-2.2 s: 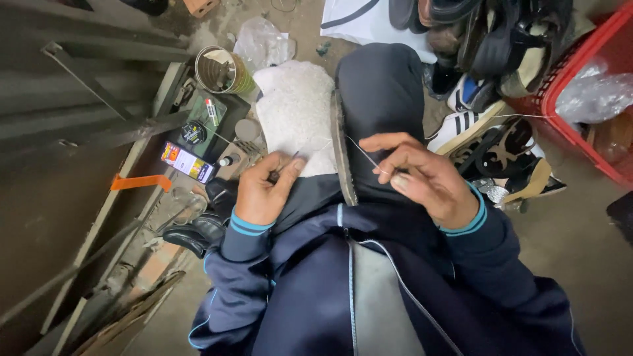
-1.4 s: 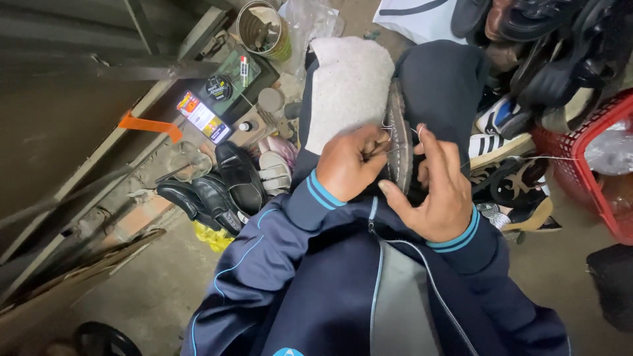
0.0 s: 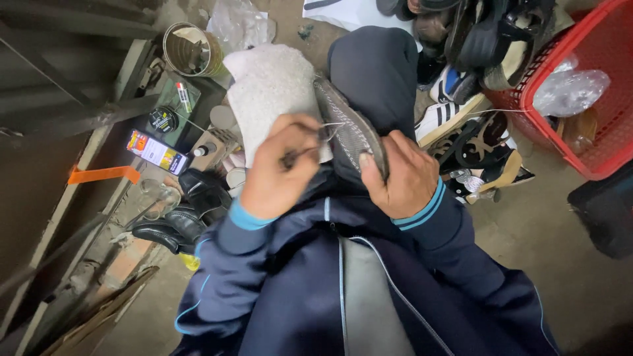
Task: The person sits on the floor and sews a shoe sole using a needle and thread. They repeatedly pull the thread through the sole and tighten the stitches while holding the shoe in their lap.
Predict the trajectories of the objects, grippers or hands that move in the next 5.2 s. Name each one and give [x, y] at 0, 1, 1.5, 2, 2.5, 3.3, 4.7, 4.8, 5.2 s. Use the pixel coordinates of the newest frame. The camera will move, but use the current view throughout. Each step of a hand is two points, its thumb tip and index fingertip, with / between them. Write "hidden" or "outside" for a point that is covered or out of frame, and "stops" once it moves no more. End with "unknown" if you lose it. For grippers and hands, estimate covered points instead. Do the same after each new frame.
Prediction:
grey stitched shoe sole: [350, 127] [339, 141] [353, 130] [364, 126] [365, 122] [353, 125] [339, 133] [338, 133] [336, 140]
sewing awl needle: [305, 151] [322, 165] [342, 158] [351, 135] [361, 127] [345, 129] [330, 132] [329, 132] [319, 141]
white sewing thread: [333, 126] [350, 148] [341, 139] [340, 123] [340, 123] [340, 123] [354, 124] [353, 127] [353, 130]
left hand: [319, 152]/[316, 153] [328, 155]/[333, 145] [341, 145]/[347, 136] [338, 156]/[351, 132] [348, 150]/[361, 134] [330, 132]/[350, 132] [324, 136]/[318, 143] [325, 136]/[319, 142] [325, 148]/[308, 153]
right hand: [369, 154]/[377, 157] [414, 144]/[414, 183] [356, 177]/[388, 174] [404, 144]/[405, 131] [401, 140]/[404, 144] [361, 155]/[373, 140] [358, 123]/[351, 120] [355, 125]/[346, 120] [360, 135]/[354, 118]

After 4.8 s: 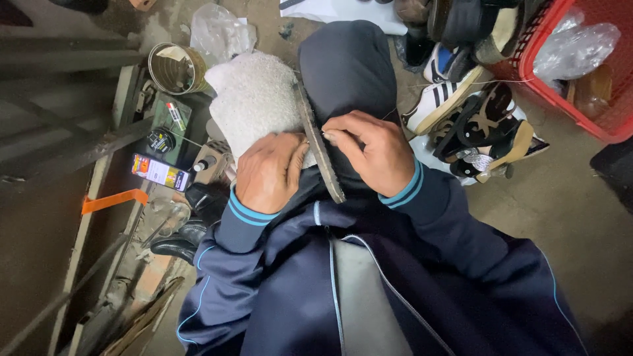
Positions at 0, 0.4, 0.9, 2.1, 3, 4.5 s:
grey stitched shoe sole: [318, 138] [316, 146] [311, 149] [326, 131] [311, 140] [352, 123]
sewing awl needle: [309, 138] [300, 148] [252, 168] [309, 163] [207, 170] [216, 160]
white sewing thread: [325, 133] [327, 136] [321, 150] [312, 144] [345, 135] [299, 131]
left hand: [304, 143]/[300, 150] [306, 156]/[292, 162] [275, 169]/[246, 185] [314, 151]/[301, 166] [199, 176]/[199, 176] [239, 142]/[216, 147]
right hand: [332, 129]/[321, 125] [338, 138]/[329, 122] [341, 156]/[330, 159] [347, 161]/[360, 155] [396, 129]/[395, 155] [385, 140]/[387, 139]

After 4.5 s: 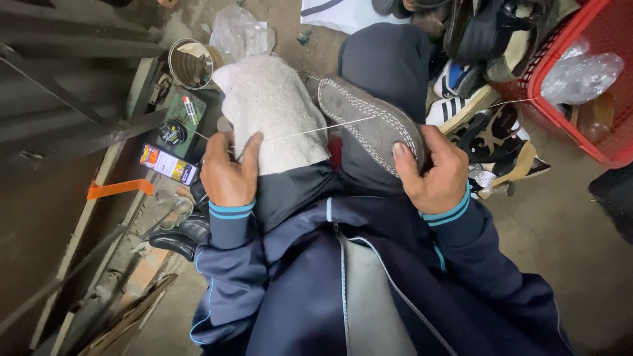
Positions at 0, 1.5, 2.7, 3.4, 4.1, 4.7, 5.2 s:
grey stitched shoe sole: [372, 124] [376, 127] [373, 127] [375, 128] [364, 137] [329, 189] [320, 218]
sewing awl needle: [233, 151] [243, 161] [375, 136] [378, 134] [360, 142] [322, 172] [314, 208]
white sewing thread: [316, 130] [314, 136] [358, 134] [358, 134] [358, 134] [441, 199] [380, 171]
left hand: [257, 135]/[234, 140] [261, 144]/[260, 138] [356, 162]/[370, 143] [360, 157]/[372, 141] [340, 153]/[361, 146] [300, 192]/[306, 193] [293, 235]/[297, 228]
right hand: [404, 141]/[405, 142] [409, 142]/[416, 132] [409, 139]/[417, 128] [408, 141]/[415, 129] [372, 170]/[387, 153] [335, 242]/[343, 201] [436, 169]/[450, 144]

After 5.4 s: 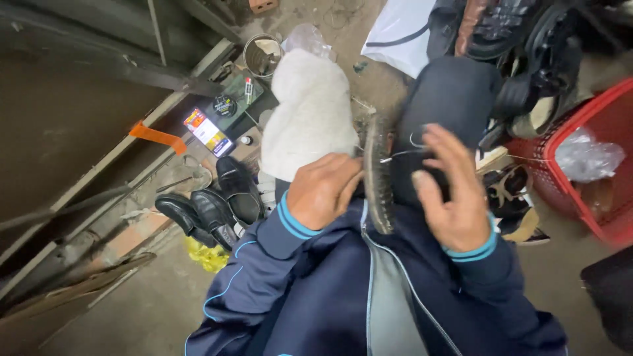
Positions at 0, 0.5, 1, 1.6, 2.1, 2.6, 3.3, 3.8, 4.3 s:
grey stitched shoe sole: [377, 172] [375, 143] [364, 129] [375, 126] [371, 129] [365, 126] hidden hidden [378, 134]
sewing awl needle: [384, 160] [376, 124] [374, 107] [386, 104] [383, 107] hidden hidden hidden hidden
white sewing thread: [410, 149] [402, 150] [392, 99] [403, 101] [387, 115] hidden hidden hidden hidden
left hand: [363, 172]/[361, 175] [354, 132]/[357, 138] [358, 113]/[354, 122] [368, 108]/[353, 123] [369, 113]/[359, 121] [312, 125]/[282, 135] unknown
right hand: [422, 171]/[428, 137] [435, 149]/[430, 139] [386, 116]/[378, 114] [410, 114]/[399, 114] [389, 126]/[379, 102] [380, 122]/[383, 87] [393, 122]/[374, 105] [373, 136]/[392, 105] [379, 136]/[391, 117]

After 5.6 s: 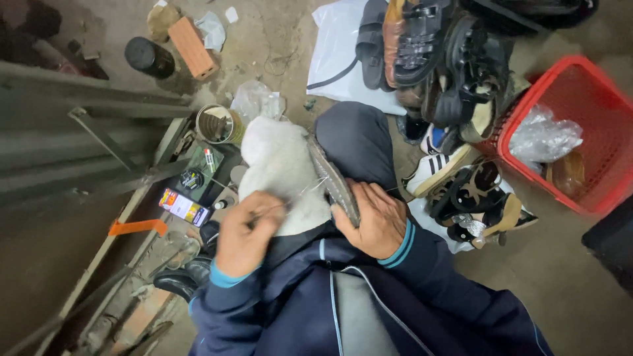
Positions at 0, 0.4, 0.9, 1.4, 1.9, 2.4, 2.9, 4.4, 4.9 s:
grey stitched shoe sole: [333, 180] [317, 188] [317, 188] [326, 178] [332, 175] [346, 169] [346, 167] [314, 179] [318, 183]
sewing awl needle: [277, 207] [239, 210] [306, 201] [327, 211] [332, 204] [334, 176] [348, 173] [306, 178] [308, 182]
white sewing thread: [311, 188] [339, 178] [323, 191] [283, 198] [290, 193] [308, 171] [308, 171] [322, 177] [323, 179]
left hand: [283, 210]/[284, 207] [248, 213]/[244, 200] [305, 201]/[311, 188] [316, 201]/[321, 186] [324, 192]/[326, 192] [322, 199]/[331, 178] [332, 193]/[345, 180] [280, 184]/[305, 177] [306, 186]/[304, 184]
right hand: [332, 207]/[344, 183] [411, 159]/[424, 146] [336, 190]/[342, 200] [333, 230]/[345, 190] [343, 208]/[358, 195] [382, 175]/[386, 192] [380, 174]/[387, 190] [328, 189]/[328, 189] [339, 187]/[332, 172]

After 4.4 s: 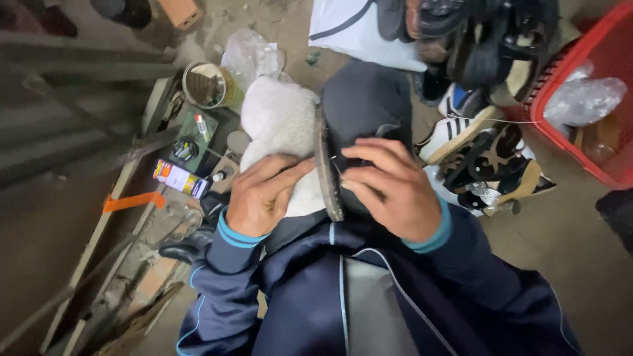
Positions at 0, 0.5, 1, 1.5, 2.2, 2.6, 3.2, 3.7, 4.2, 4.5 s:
grey stitched shoe sole: [326, 164] [329, 167] [325, 168] [325, 168] [345, 159] [345, 157] [328, 170] [335, 165] [359, 150] [360, 150]
sewing awl needle: [316, 164] [318, 167] [264, 179] [273, 188] [320, 196] [338, 172] [234, 194] [331, 199] [347, 170] [359, 164]
white sewing thread: [337, 168] [338, 164] [326, 173] [338, 189] [320, 181] [329, 162] [354, 183] [356, 194] [334, 165] [334, 165]
left hand: [286, 172]/[315, 162] [315, 172]/[314, 167] [288, 184]/[250, 191] [286, 182]/[277, 197] [331, 199]/[323, 211] [331, 167]/[330, 166] [246, 192]/[234, 174] [328, 186]/[336, 173] [333, 188]/[346, 167] [343, 188]/[355, 171]
right hand: [343, 178]/[343, 177] [354, 171]/[346, 153] [351, 169]/[344, 147] [366, 218]/[354, 214] [361, 192]/[371, 177] [356, 188]/[378, 193] [454, 183]/[444, 202] [341, 222]/[355, 184] [389, 171]/[396, 166] [392, 169]/[399, 164]

